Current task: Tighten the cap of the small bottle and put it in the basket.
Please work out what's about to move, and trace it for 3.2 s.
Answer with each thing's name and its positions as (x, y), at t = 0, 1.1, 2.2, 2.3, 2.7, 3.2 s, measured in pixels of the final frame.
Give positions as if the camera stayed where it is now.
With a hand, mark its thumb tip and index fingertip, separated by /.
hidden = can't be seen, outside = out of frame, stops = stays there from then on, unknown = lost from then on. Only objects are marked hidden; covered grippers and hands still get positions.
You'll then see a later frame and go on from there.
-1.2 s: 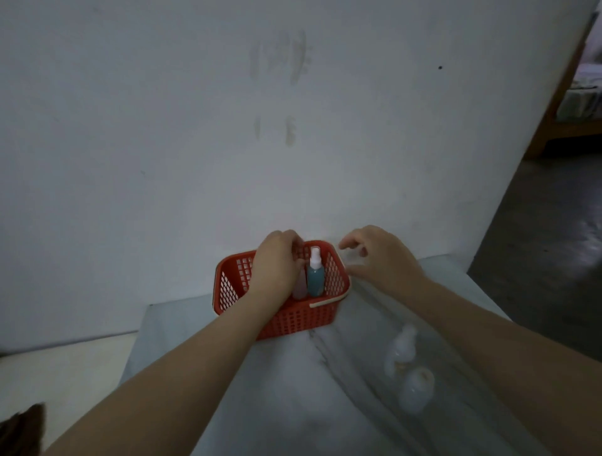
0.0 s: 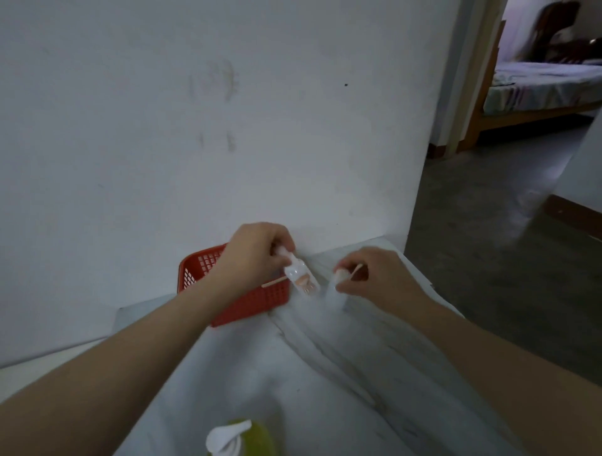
small clear spray bottle with label: (301, 275) (257, 275) stops
small clear bottle with white cap: (337, 290) (272, 272) stops
yellow pump bottle: (245, 444) hidden outside outside (190, 295) (217, 269)
left hand: (286, 260)/(291, 251) (254, 257)/(255, 249) outside/(229, 433) (232, 451)/(223, 427) (172, 271)/(166, 254) (213, 248)/(204, 250)
right hand: (337, 286)/(336, 275) (269, 258)/(264, 248) (266, 437)/(251, 428) (264, 428)/(248, 416) (252, 294)/(240, 283) (263, 271)/(258, 269)

